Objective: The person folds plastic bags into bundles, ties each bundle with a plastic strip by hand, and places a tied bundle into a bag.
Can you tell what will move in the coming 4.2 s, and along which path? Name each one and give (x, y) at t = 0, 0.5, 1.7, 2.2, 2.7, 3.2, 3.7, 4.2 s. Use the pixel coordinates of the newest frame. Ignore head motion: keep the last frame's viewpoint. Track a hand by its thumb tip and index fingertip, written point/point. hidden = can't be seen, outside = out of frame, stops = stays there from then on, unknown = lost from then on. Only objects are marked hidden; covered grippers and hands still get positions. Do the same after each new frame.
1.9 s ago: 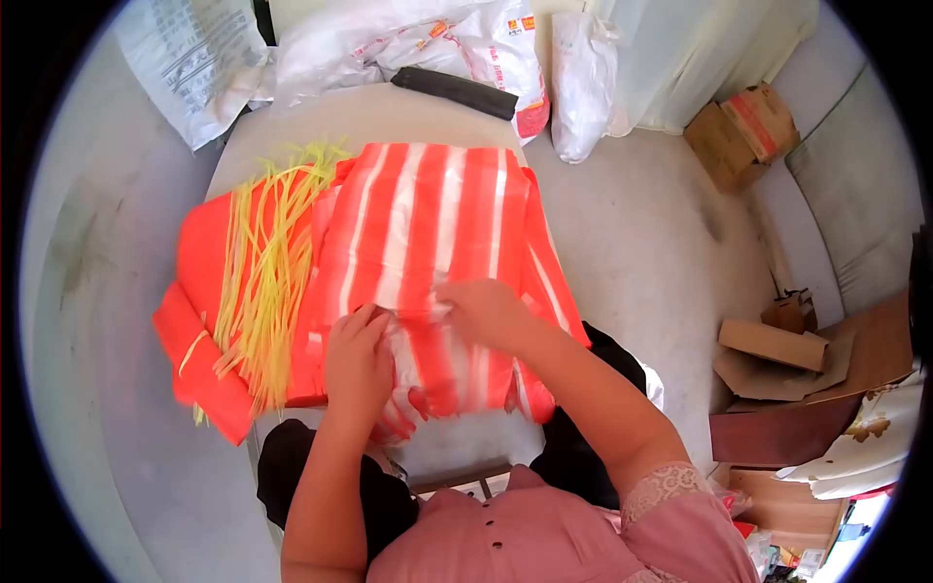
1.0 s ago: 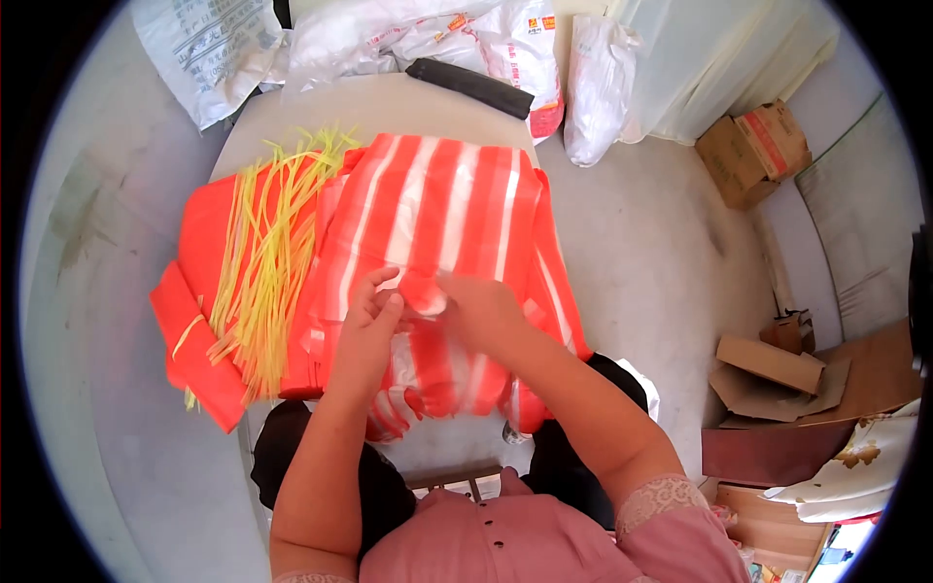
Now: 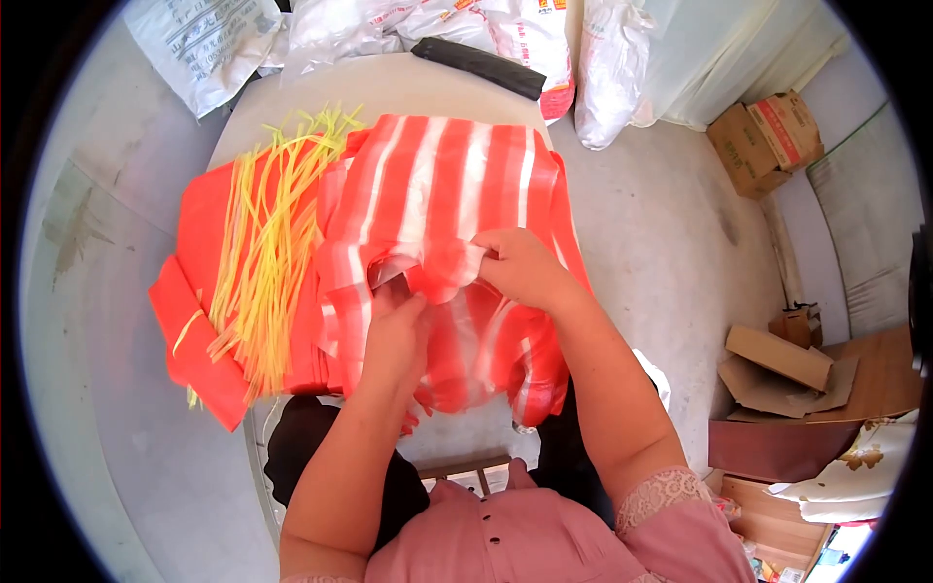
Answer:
red and white striped plastic bags: (442, 226) (449, 230) (463, 232) (454, 236) (462, 244) (468, 246) (467, 250) (456, 254)
left hand: (421, 288)/(411, 259) (408, 287)/(417, 276) (406, 270)/(418, 258) (409, 313)/(417, 306) (452, 329)/(466, 326) (448, 341)/(460, 341) (458, 366)/(462, 367) (473, 432)/(490, 413)
right hand: (487, 264)/(477, 267) (481, 298)/(468, 267) (531, 269)/(546, 234) (533, 281)/(543, 244) (547, 276)/(553, 235) (563, 335)/(542, 310) (584, 376)/(556, 360) (513, 370)/(487, 337)

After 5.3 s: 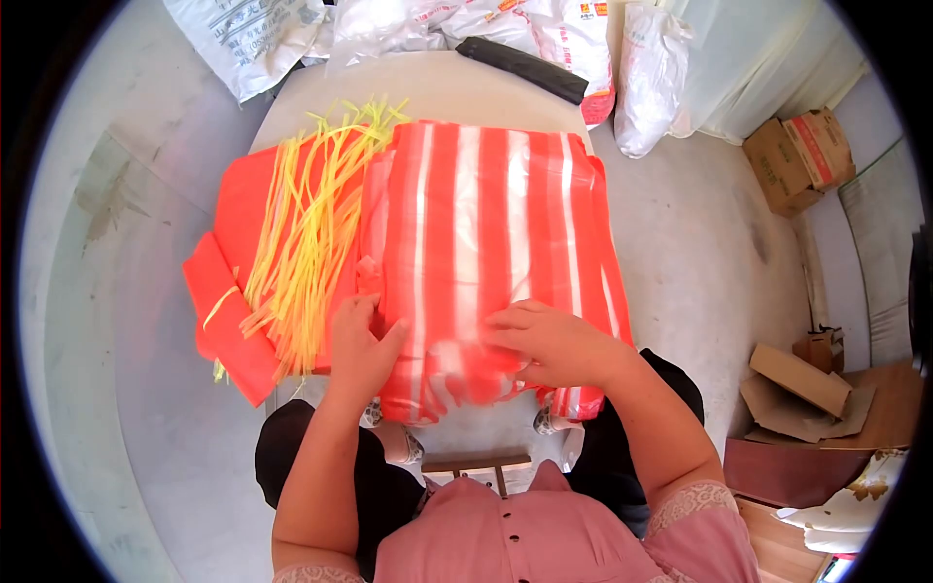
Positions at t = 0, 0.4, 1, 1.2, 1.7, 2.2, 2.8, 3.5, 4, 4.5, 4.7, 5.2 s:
left hand: (402, 325)/(379, 299) (402, 306)/(390, 288) (369, 285)/(387, 278) (365, 279)/(392, 279) (398, 316)/(403, 297) (382, 387)/(366, 336) (385, 330)/(374, 296) (397, 370)/(381, 312) (396, 351)/(393, 314) (404, 366)/(398, 318) (401, 378)/(402, 327) (399, 391)/(395, 371)
right hand: (517, 374)/(488, 342) (506, 367)/(482, 335) (523, 282)/(512, 285) (521, 282)/(509, 283) (519, 286)/(509, 288) (510, 329)/(498, 319) (511, 337)/(494, 323) (476, 364)/(460, 340) (429, 405)/(397, 352) (447, 389)/(414, 328) (451, 388)/(409, 336) (450, 364)/(421, 331)

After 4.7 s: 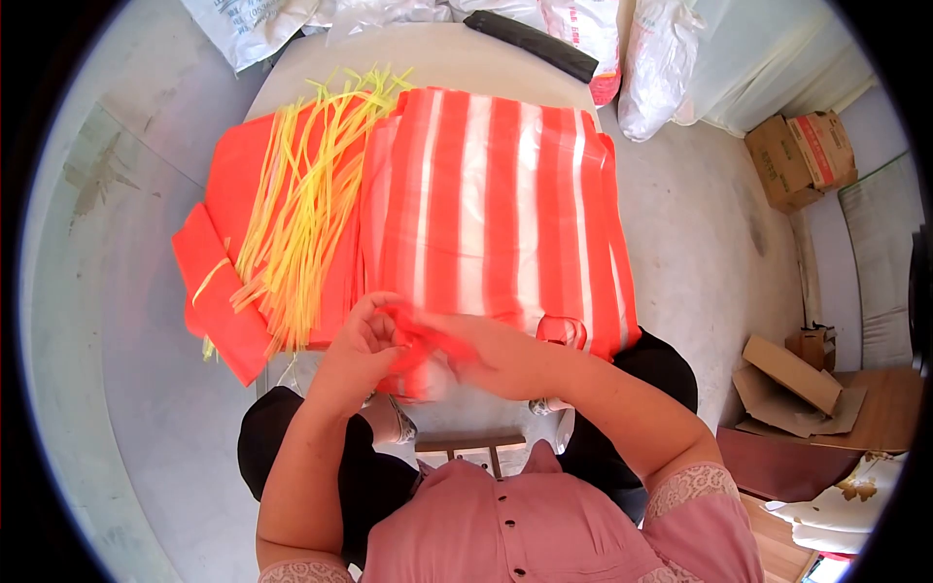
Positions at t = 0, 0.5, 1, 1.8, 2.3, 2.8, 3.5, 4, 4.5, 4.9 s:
left hand: (403, 355)/(405, 300) (401, 368)/(397, 347) (393, 354)/(414, 375) (391, 420)/(407, 424) (375, 309)/(372, 272) (403, 285)/(387, 248) (414, 343)/(414, 289) (405, 347)/(407, 295) (378, 313)/(406, 286) (419, 295)/(412, 274)
right hand: (457, 365)/(413, 308) (457, 339)/(426, 304) (436, 385)/(408, 340) (424, 408)/(396, 370) (527, 262)/(508, 231) (548, 247)/(533, 220) (460, 360)/(432, 332) (436, 408)/(415, 351) (449, 383)/(420, 368) (513, 270)/(507, 247)

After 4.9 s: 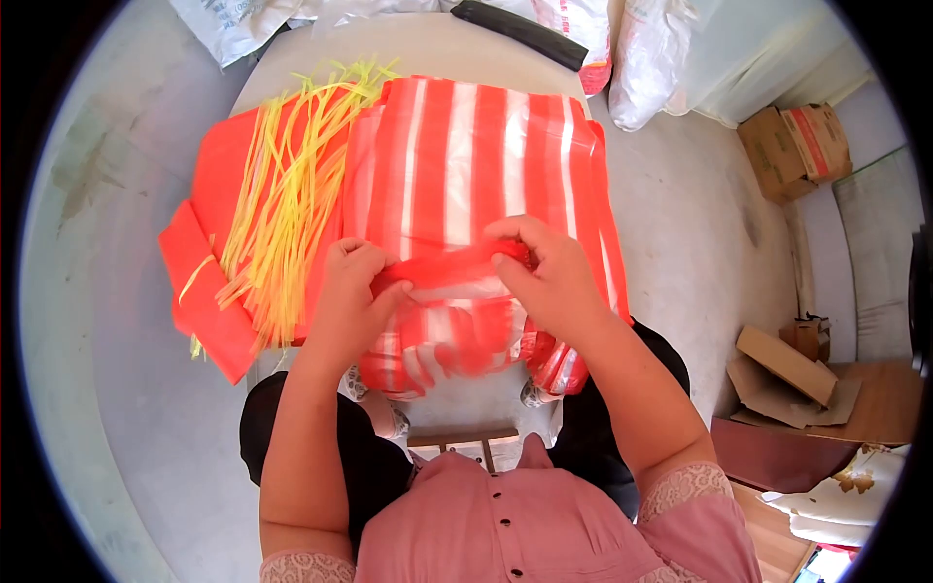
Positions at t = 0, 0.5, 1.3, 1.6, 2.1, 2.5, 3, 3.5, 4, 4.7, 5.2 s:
red and white striped plastic bags: (475, 216) (479, 214) (487, 218) (487, 217) (490, 214) (496, 216) (506, 211) (524, 209) (511, 210) (497, 211) (495, 211)
left hand: (403, 287)/(395, 266) (409, 258)/(404, 247) (473, 306)/(500, 289) (469, 307)/(497, 292) (469, 319)/(504, 295) (474, 298)/(492, 284) (463, 264)/(477, 265) (471, 281)/(484, 275) (481, 336)/(505, 319) stops
right hand: (499, 260)/(492, 236) (519, 267)/(507, 248) (519, 287)/(514, 270) (518, 347)/(512, 333) (527, 316)/(529, 311) (559, 272)/(551, 263) (611, 241)/(600, 223) (654, 308)/(592, 289) (581, 282)/(551, 266) (545, 287)/(505, 267) (540, 270)/(507, 252)

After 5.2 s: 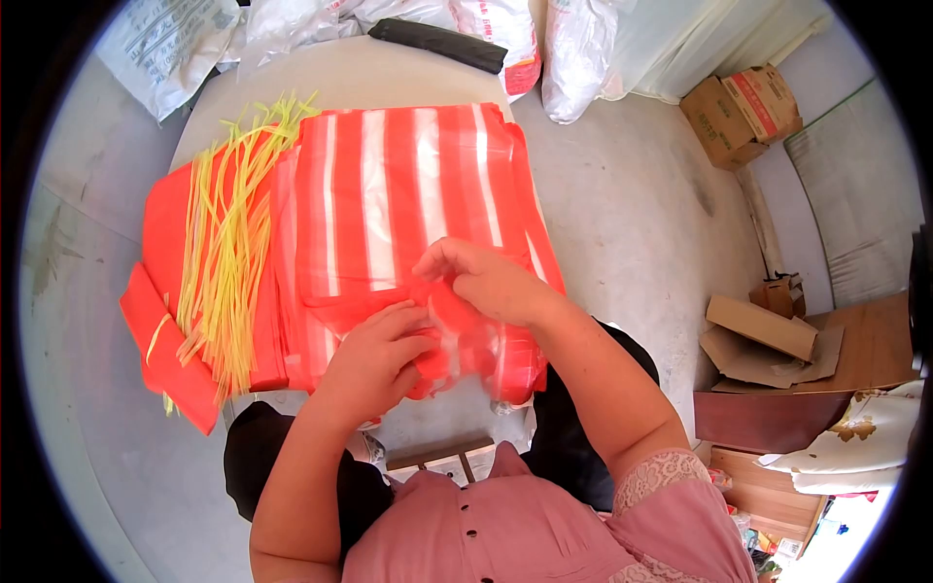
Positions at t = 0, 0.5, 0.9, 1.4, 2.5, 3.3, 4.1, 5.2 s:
red and white striped plastic bags: (407, 238) (406, 237) (405, 237) (407, 236) (413, 236) (416, 235) (426, 238) (431, 239)
left hand: (412, 366)/(430, 345) (412, 367)/(433, 343) (409, 363)/(425, 340) (409, 362)/(421, 343) (411, 356)/(425, 337) (459, 359)/(462, 331) (521, 383)/(532, 361) (524, 388)/(544, 374)
right hand: (461, 288)/(425, 275) (438, 280)/(422, 276) (452, 276)/(437, 266) (431, 287)/(414, 275) (459, 293)/(439, 267) (509, 318)/(495, 310) (498, 279)/(496, 295) (508, 281)/(499, 298)

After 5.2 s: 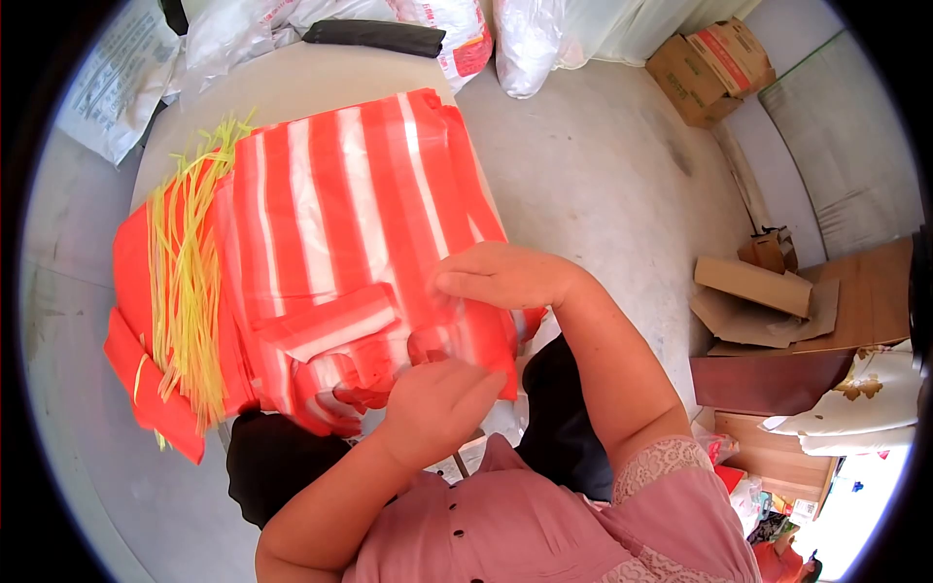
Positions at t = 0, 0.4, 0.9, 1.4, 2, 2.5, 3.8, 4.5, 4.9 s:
left hand: (476, 392)/(492, 377) (415, 339)/(411, 320) (359, 309)/(349, 298) (353, 309)/(347, 295) (350, 319)/(354, 304) (350, 324)/(352, 310) (345, 336)/(339, 309) (342, 346)/(349, 301) (327, 340)/(339, 300)
right hand: (441, 280)/(440, 298) (438, 282)/(434, 291) (423, 293)/(424, 280) (417, 290)/(422, 282) (405, 345)/(396, 331) (405, 364)/(400, 353) (368, 299)/(371, 285) (389, 330)/(372, 313) (406, 317)/(366, 300)

